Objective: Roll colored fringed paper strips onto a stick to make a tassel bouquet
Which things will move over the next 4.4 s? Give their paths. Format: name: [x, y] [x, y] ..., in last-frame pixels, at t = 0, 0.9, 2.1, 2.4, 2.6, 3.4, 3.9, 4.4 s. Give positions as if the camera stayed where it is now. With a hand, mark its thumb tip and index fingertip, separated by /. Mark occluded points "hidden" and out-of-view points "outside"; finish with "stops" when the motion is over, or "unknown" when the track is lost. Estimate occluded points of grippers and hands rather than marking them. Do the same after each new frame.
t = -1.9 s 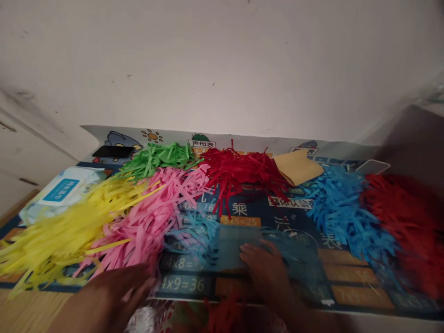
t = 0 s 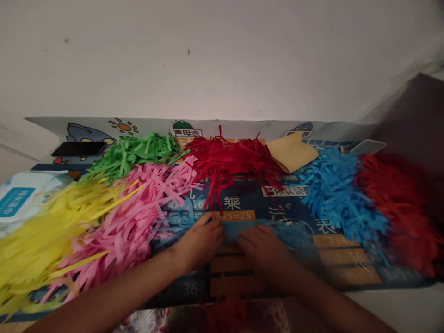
blue fringed paper strip: [233, 232] [233, 227] [234, 226] [235, 222] stops
left hand: [220, 240]/[221, 242] [219, 228]/[220, 233] [218, 230]/[225, 228] [225, 227]/[225, 227] [219, 225]/[223, 227] [217, 219]/[215, 224] [220, 227]/[224, 228] [217, 222]/[221, 223]
right hand: [250, 240]/[242, 239] [245, 235]/[246, 227] [246, 230]/[246, 229] [241, 222]/[242, 223] [239, 225]/[239, 227] [247, 220]/[249, 222] [244, 224]/[243, 225] [241, 222]/[241, 223]

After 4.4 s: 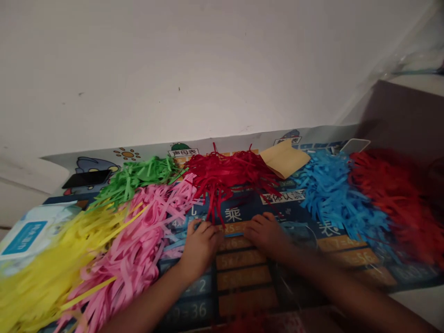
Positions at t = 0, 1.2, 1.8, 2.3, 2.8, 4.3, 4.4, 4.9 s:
blue fringed paper strip: [234, 235] [241, 295] [237, 316] [245, 307] [205, 286] [225, 274] [228, 268] [225, 280]
right hand: [243, 233]/[244, 235] [230, 280]/[228, 278] [237, 279]/[239, 288] [236, 281]/[242, 273] [280, 196]/[279, 196] [231, 267]/[230, 263] [231, 270]/[231, 263] [233, 277]/[233, 280]

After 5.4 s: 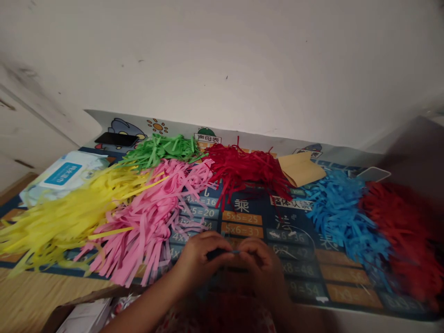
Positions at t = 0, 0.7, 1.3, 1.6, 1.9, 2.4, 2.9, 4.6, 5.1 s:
blue fringed paper strip: [234, 254] [240, 250] [241, 244] [240, 243] [241, 246] [229, 258] [223, 267] [211, 265] hidden
thin white string: [305, 236] [305, 236] [305, 236] [305, 236] [305, 236] [305, 236] [305, 236] [397, 295] [367, 259]
left hand: [234, 253]/[231, 253] [236, 249]/[239, 253] [237, 244]/[240, 248] [237, 246]/[240, 250] [236, 248]/[241, 251] [236, 247]/[233, 250] [237, 239]/[237, 234] [230, 313]/[229, 327] [235, 289]/[233, 292]
right hand: [241, 252]/[239, 256] [247, 252]/[244, 254] [247, 247]/[244, 251] [246, 248]/[243, 251] [246, 250]/[243, 254] [265, 243]/[262, 242] [297, 223]/[293, 227] [420, 252]/[388, 266] [253, 180]/[256, 179]

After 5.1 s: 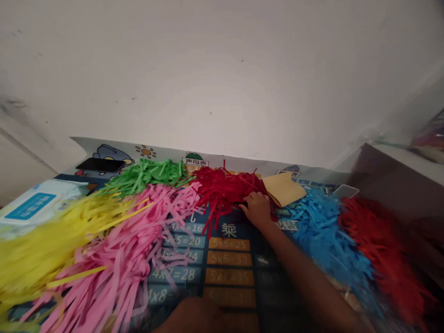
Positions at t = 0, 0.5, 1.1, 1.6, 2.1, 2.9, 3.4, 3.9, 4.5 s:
red fringed paper strip: hidden hidden [229, 182] [229, 181] [201, 160] [246, 246] [237, 254] [233, 259] [235, 255]
thin white string: [355, 283] [341, 262] stops
left hand: outside [220, 267]/[219, 274] [231, 196]/[232, 186] [221, 175]/[223, 174] [181, 133]/[183, 135] [227, 263]/[228, 263] [223, 257]/[227, 254] [234, 302]/[238, 272] [223, 248]/[221, 248]
right hand: [242, 202]/[244, 201] [245, 187]/[244, 186] [239, 187]/[239, 192] [218, 204]/[229, 190] [227, 200]/[232, 196] [314, 224]/[299, 220] [249, 269]/[236, 261] [243, 276]/[234, 271] [247, 251]/[249, 257]

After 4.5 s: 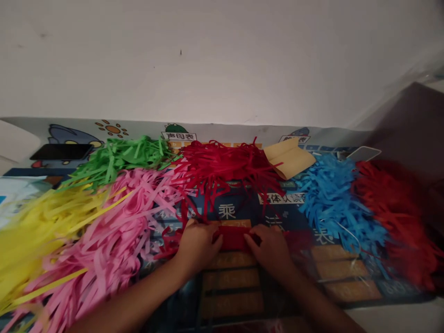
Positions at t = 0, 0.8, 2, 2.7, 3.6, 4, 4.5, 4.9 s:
left hand: [220, 232]/[218, 233] [225, 238]/[227, 236] [219, 246]/[222, 248] [219, 234]/[213, 240] [217, 239]/[223, 241] [218, 235]/[216, 240] [219, 242]/[226, 245] [222, 236]/[226, 243]
right hand: [247, 233]/[249, 238] [251, 233]/[254, 228] [247, 244]/[246, 246] [249, 233]/[255, 240] [246, 240]/[243, 242] [251, 233]/[255, 236] [247, 237]/[246, 238] [237, 236]/[234, 235]

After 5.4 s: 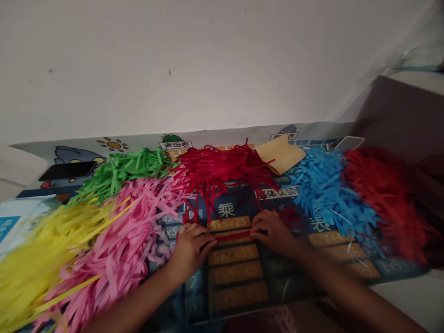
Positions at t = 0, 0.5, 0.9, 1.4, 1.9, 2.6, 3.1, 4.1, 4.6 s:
red fringed paper strip: [232, 237] [232, 235] [236, 233] [248, 286] [231, 293] [219, 275] [214, 285] [226, 283] [225, 283]
left hand: [216, 240]/[217, 241] [216, 234]/[214, 239] [227, 240]/[229, 239] [220, 291]/[234, 274] [223, 266]/[229, 267] [208, 245]/[213, 245] [215, 248]/[224, 250] [224, 261]/[229, 266] [221, 265]/[226, 261]
right hand: [250, 232]/[251, 235] [250, 230]/[253, 233] [245, 234]/[243, 235] [234, 271]/[233, 284] [232, 264]/[235, 269] [269, 216]/[265, 219] [279, 208]/[276, 207] [232, 264]/[230, 262] [229, 263]/[228, 265]

